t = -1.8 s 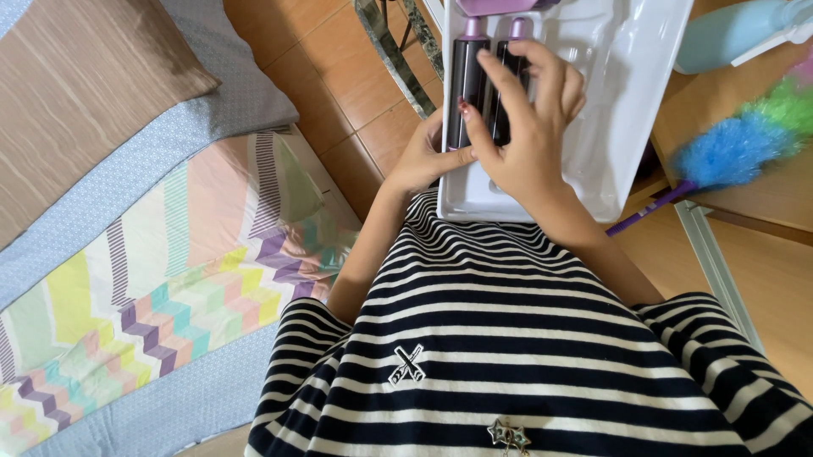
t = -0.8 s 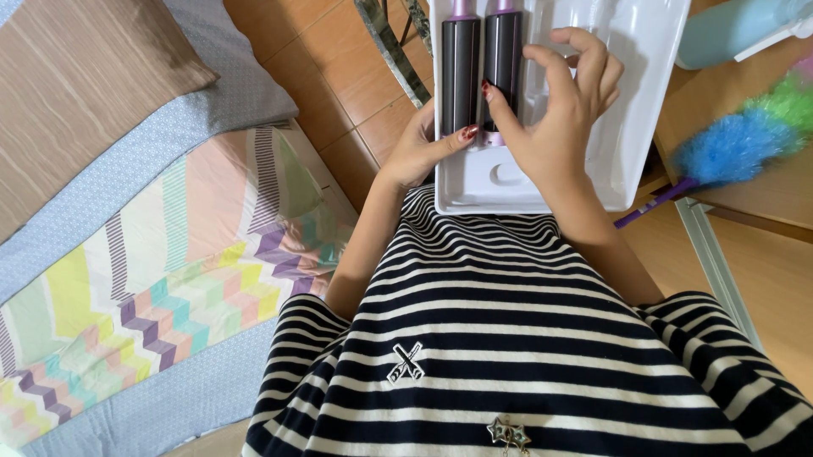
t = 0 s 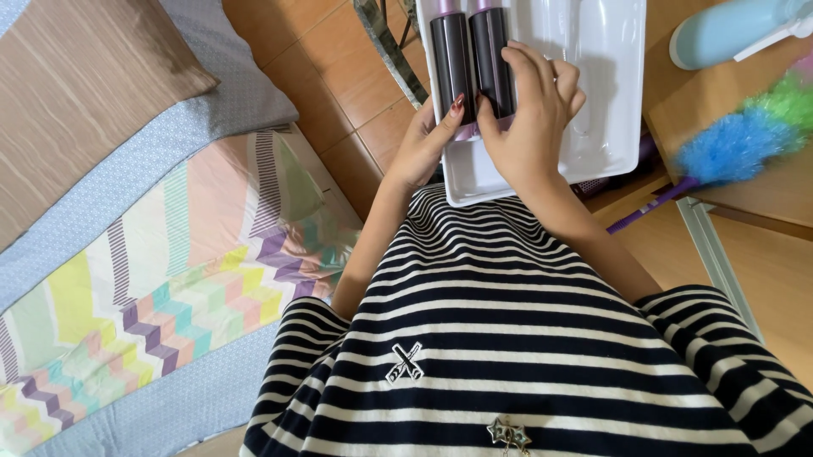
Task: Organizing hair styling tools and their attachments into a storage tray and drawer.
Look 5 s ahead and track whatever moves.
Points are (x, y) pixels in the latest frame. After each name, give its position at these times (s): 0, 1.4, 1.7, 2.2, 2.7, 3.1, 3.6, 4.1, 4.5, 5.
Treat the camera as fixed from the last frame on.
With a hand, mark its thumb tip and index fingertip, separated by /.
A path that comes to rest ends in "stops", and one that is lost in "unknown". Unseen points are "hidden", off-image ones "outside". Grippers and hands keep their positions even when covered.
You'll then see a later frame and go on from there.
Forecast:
white plastic storage tray: (536, 76) (543, 76) (547, 82) (536, 84) (541, 86) (544, 89) (540, 83) (549, 85) stops
black curling barrel with pink ends: (492, 63) (495, 77) (520, 95) (507, 85) (525, 78) (527, 72) (550, 80) (461, 77) (458, 88) (459, 77)
black curling barrel with pink ends: (453, 69) (460, 71) (467, 75) (467, 77) (493, 81) (496, 76) (498, 71) (497, 74) (498, 76) (492, 76)
right hand: (485, 102)/(506, 53) (481, 92)/(516, 58) (476, 78)/(501, 64) (464, 86)/(495, 65) (478, 85)/(534, 76) (477, 82)/(534, 64) (561, 43)/outside (448, 94)/(481, 14) (457, 108)/(469, 57) (453, 153)/(464, 69)

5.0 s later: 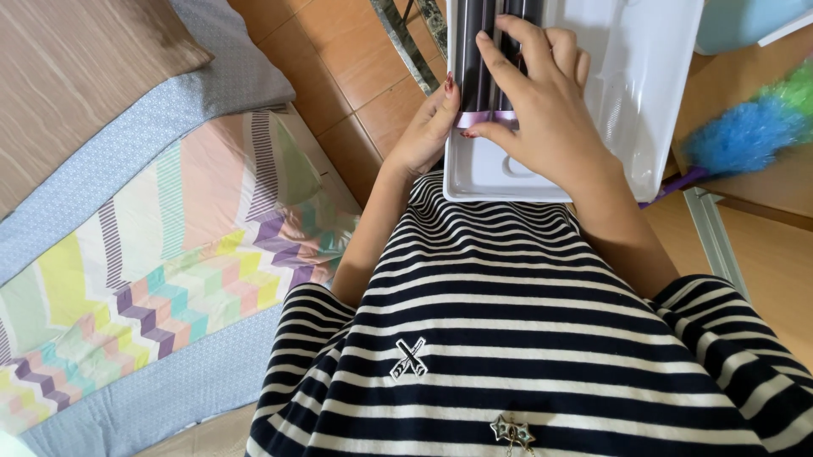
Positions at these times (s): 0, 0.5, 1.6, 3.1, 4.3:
white plastic storage tray: (569, 70) (570, 76) (573, 89) (567, 45) (568, 52)
black curling barrel with pink ends: (475, 57) (477, 61) (488, 67) (502, 38) (499, 39)
black curling barrel with pink ends: (511, 57) (518, 64) (528, 69) (537, 42) (537, 45)
left hand: (453, 87)/(482, 77) (465, 95)/(486, 87) (475, 95)/(493, 89) (493, 57)/(498, 52) (489, 61)/(495, 53)
right hand: (466, 139)/(481, 49) (479, 128)/(495, 43) (665, 65)/(716, 18) outside outside

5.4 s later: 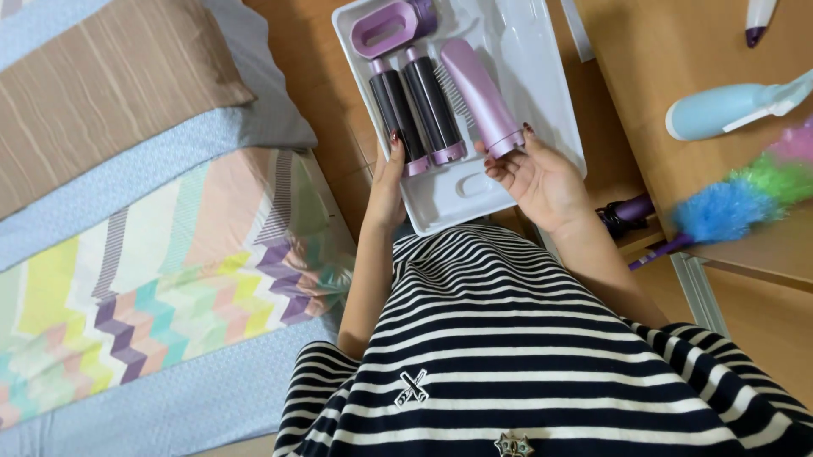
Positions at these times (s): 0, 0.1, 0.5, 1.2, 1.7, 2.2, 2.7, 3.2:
white plastic storage tray: (460, 102) (453, 105) (461, 105) (462, 100) (473, 96) (490, 94) (486, 96) (499, 100)
black curling barrel with pink ends: (398, 116) (392, 119) (403, 121) (397, 115) (397, 98) (419, 88) (414, 91) (431, 94)
black curling barrel with pink ends: (433, 104) (426, 107) (437, 111) (431, 105) (433, 90) (453, 83) (449, 84) (466, 88)
pink hair brush attachment: (479, 96) (476, 105) (486, 103) (582, 47) (514, 121) (484, 165) (534, 102) (586, 42)
left hand: (395, 143)/(394, 119) (390, 145)/(388, 121) (400, 148)/(397, 122) (390, 139)/(395, 122) (388, 125)/(395, 109) (407, 109)/(416, 94) (404, 114)/(414, 100) (422, 115)/(426, 103)
right hand: (534, 130)/(500, 128) (528, 137)/(493, 136) (521, 134)/(492, 142) (591, 90)/(584, 78) (568, 136)/(564, 89) (535, 174)/(513, 140) (577, 138)/(569, 98) (582, 54)/(607, 35)

